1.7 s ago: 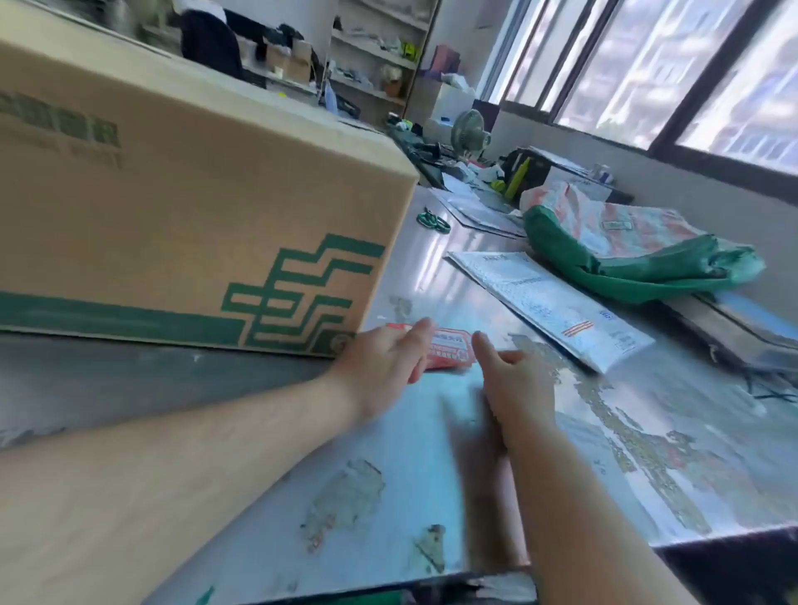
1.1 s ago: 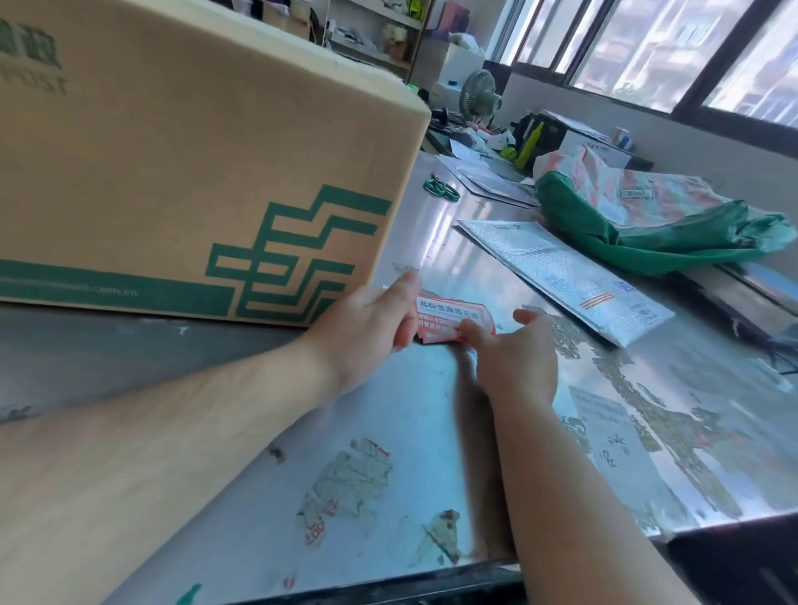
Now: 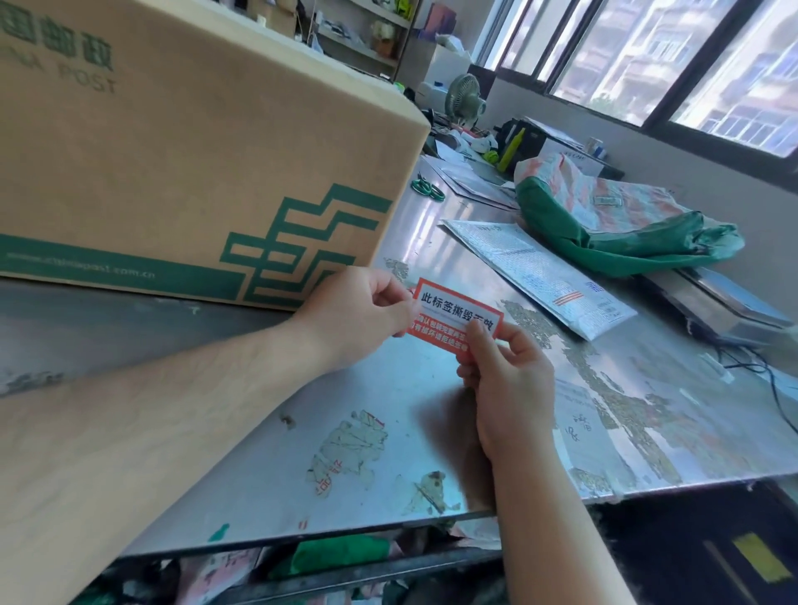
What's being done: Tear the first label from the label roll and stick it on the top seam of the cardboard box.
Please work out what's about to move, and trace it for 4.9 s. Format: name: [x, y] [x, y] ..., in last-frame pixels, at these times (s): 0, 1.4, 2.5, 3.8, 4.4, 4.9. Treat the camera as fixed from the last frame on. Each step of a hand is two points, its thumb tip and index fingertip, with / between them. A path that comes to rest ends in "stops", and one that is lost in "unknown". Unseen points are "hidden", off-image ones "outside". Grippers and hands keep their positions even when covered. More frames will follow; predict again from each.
red and white seal label: [454, 321] [427, 332] [444, 331] [444, 335] [443, 330] [444, 337]
left hand: [421, 299]/[409, 316] [432, 289]/[421, 312] [435, 303]/[452, 321] [437, 317]/[440, 317] [434, 316]/[439, 317] [438, 327]/[443, 325]
right hand: [471, 323]/[470, 333] [433, 331]/[436, 319] [453, 334]/[453, 316] [459, 330]/[453, 316] [490, 326]/[439, 316] [493, 327]/[439, 312]

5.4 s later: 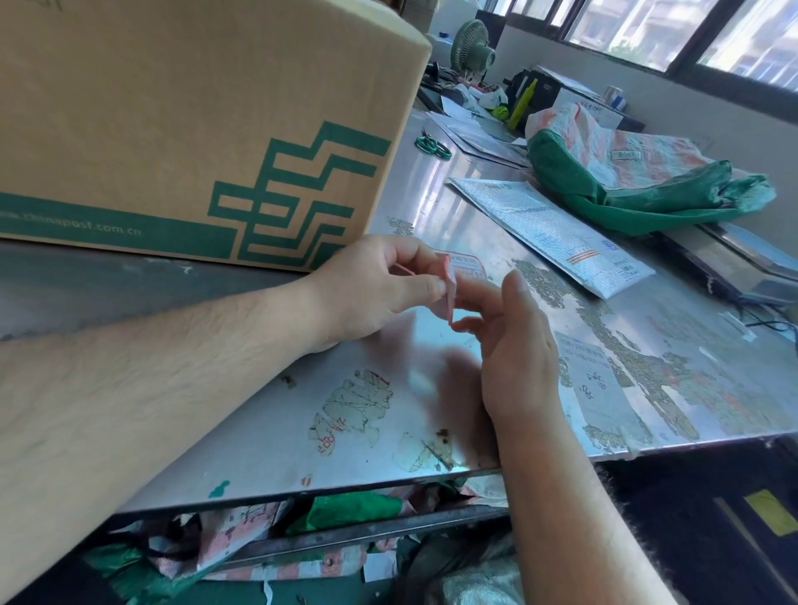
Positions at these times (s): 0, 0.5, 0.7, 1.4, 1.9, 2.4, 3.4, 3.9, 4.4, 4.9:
red and white seal label: [448, 288] [446, 289] [450, 294] [455, 305] [453, 297] [459, 281] [455, 289] [484, 305] [492, 287] [489, 292]
white label backing paper: hidden hidden hidden hidden hidden [439, 278] [414, 275] [411, 262] [404, 241] [395, 239]
left hand: [447, 289]/[450, 288] [438, 289]/[445, 289] [452, 291]/[445, 292] [451, 304]/[443, 306] [449, 300]/[443, 302] [433, 268]/[432, 277] [403, 264]/[393, 262] [449, 261]/[412, 227] [413, 235]/[446, 243] [473, 303]/[457, 284]
right hand: [513, 271]/[441, 275] [510, 268]/[442, 268] [516, 267]/[435, 283] [474, 273]/[447, 297] [472, 282]/[450, 298] [486, 277]/[467, 293] [485, 288]/[478, 304] [505, 284]/[539, 299] [518, 287]/[507, 277] [497, 294]/[496, 283]

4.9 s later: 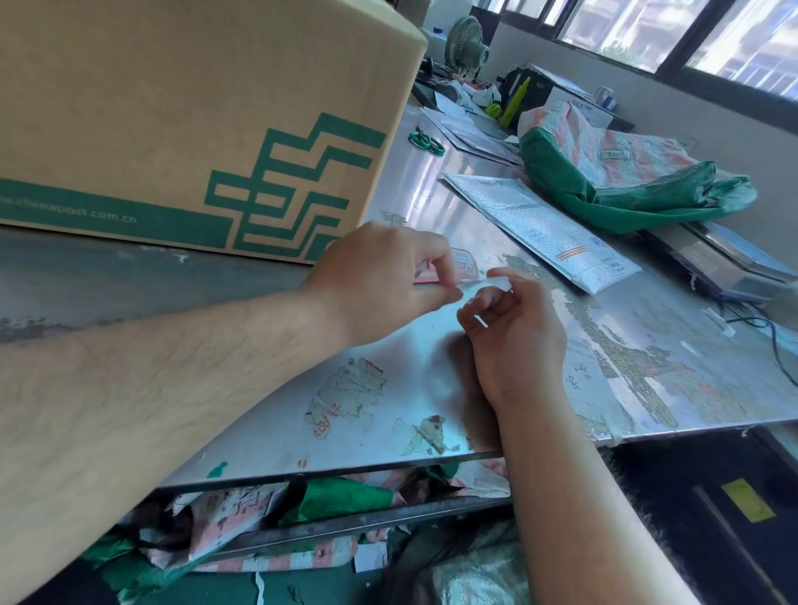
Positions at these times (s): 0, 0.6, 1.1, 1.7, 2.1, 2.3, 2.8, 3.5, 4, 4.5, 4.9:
red and white seal label: [480, 283] [453, 225] [463, 262] [325, 204] outside hidden outside outside outside outside outside
white label backing paper: [389, 231] [378, 228] [307, 204] [141, 148] hidden hidden hidden hidden hidden hidden hidden
left hand: [465, 293]/[449, 275] [435, 225]/[423, 251] [424, 194]/[423, 253] [261, 171]/[230, 197] unknown
right hand: [488, 286]/[488, 275] [463, 271]/[449, 280] [480, 288]/[480, 289] [367, 229]/[355, 247] outside outside outside outside outside outside outside

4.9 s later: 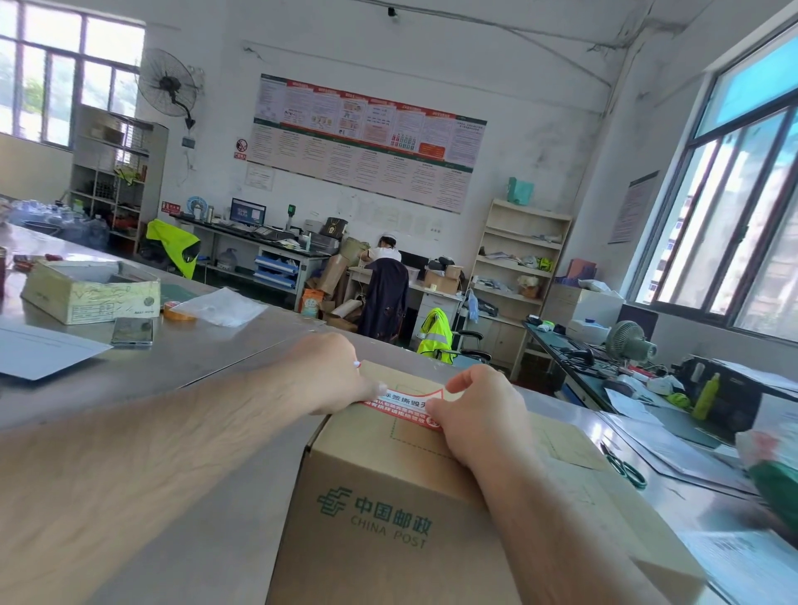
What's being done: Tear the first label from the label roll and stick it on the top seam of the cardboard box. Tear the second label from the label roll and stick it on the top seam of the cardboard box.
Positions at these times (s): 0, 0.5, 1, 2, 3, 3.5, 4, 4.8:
red and white seal label: [405, 404] [405, 406] [405, 408] [412, 410] [403, 386] stops
white label backing paper: hidden hidden hidden hidden [332, 548] outside outside outside
left hand: [389, 383]/[351, 390] [370, 381]/[353, 397] [382, 374]/[356, 397] [410, 399]/[347, 394] [414, 548]/[336, 589] outside outside outside
right hand: [435, 386]/[449, 378] [433, 402]/[456, 396] [433, 403]/[452, 409] [420, 416]/[448, 410] [503, 592]/outside outside outside outside

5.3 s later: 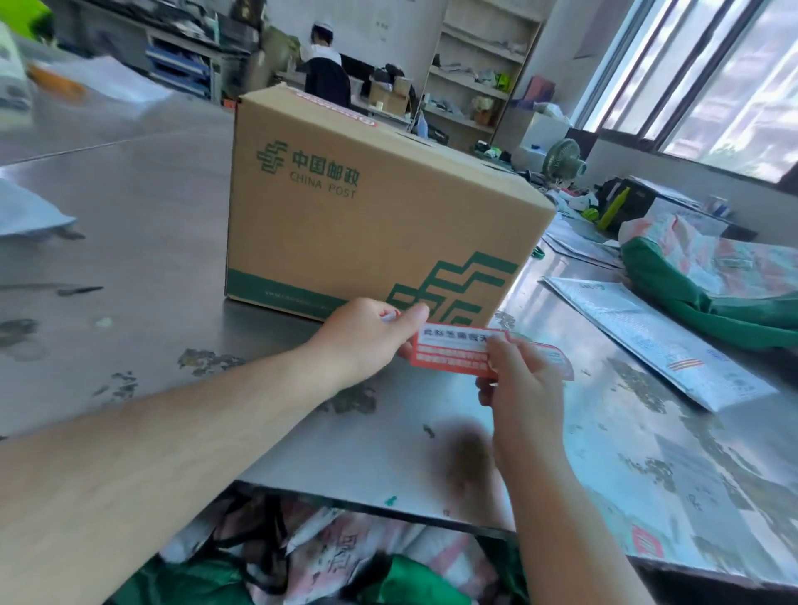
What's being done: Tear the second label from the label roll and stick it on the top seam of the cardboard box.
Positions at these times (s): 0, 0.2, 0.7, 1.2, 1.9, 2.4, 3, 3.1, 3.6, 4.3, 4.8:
red and white seal label: [456, 349] [403, 315] [387, 323] [390, 326] [372, 320] [376, 317] [378, 325] [377, 325] [375, 329] stops
white label backing paper: [389, 316] [341, 293] [327, 301] stops
left hand: [427, 303]/[411, 346] [387, 285]/[368, 315] [362, 297]/[349, 316] [367, 301]/[346, 327] [372, 300]/[350, 326] [368, 292]/[370, 328] [371, 296]/[375, 326] [369, 298]/[375, 327] [372, 305]/[378, 323] [375, 314]/[364, 318] [372, 310]/[368, 324]
right hand: [493, 338]/[471, 351] [435, 307]/[422, 335] [413, 320]/[416, 333] [420, 320]/[418, 334] [380, 330]/[375, 316] [387, 332]/[382, 313] [388, 334]/[381, 315] [389, 336]/[381, 314] [391, 333]/[373, 315] [420, 326]/[368, 316] [427, 321]/[374, 315]

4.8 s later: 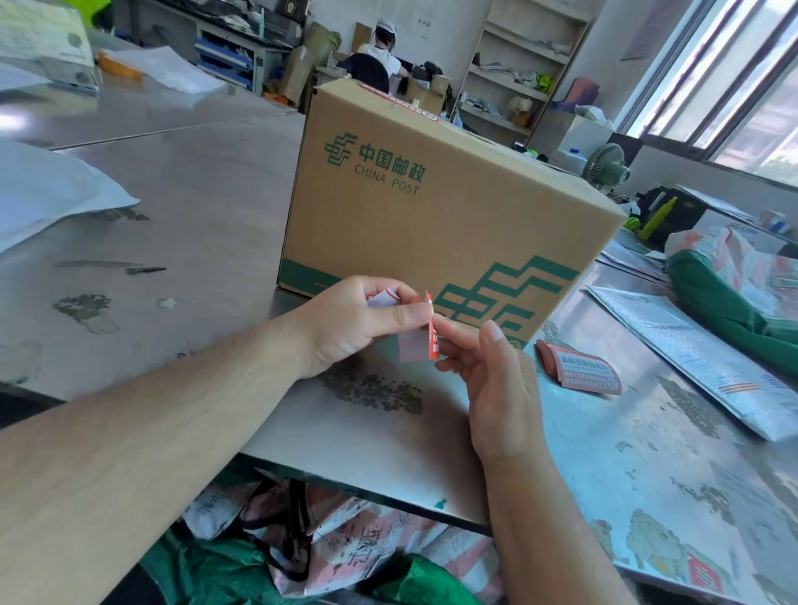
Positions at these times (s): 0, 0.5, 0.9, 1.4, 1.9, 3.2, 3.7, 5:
red and white seal label: [425, 329] [424, 329] [428, 329] [428, 325] [430, 326] [432, 338] [434, 348] [436, 326]
white label backing paper: [383, 299] [385, 299] [385, 299] [385, 299] [387, 302] [392, 313] [395, 324] [384, 296]
left hand: [428, 309]/[424, 322] [429, 307]/[429, 319] [433, 317]/[426, 320] [422, 317]/[423, 323] [423, 319]/[424, 323] [427, 336]/[425, 338] [448, 350]/[430, 353] [416, 313]/[410, 321]
right hand: [488, 323]/[432, 314] [486, 323]/[430, 313] [489, 320]/[432, 314] [488, 320]/[433, 314] [473, 318]/[427, 317] [480, 316]/[421, 323] [450, 320]/[429, 345] [474, 332]/[451, 334]

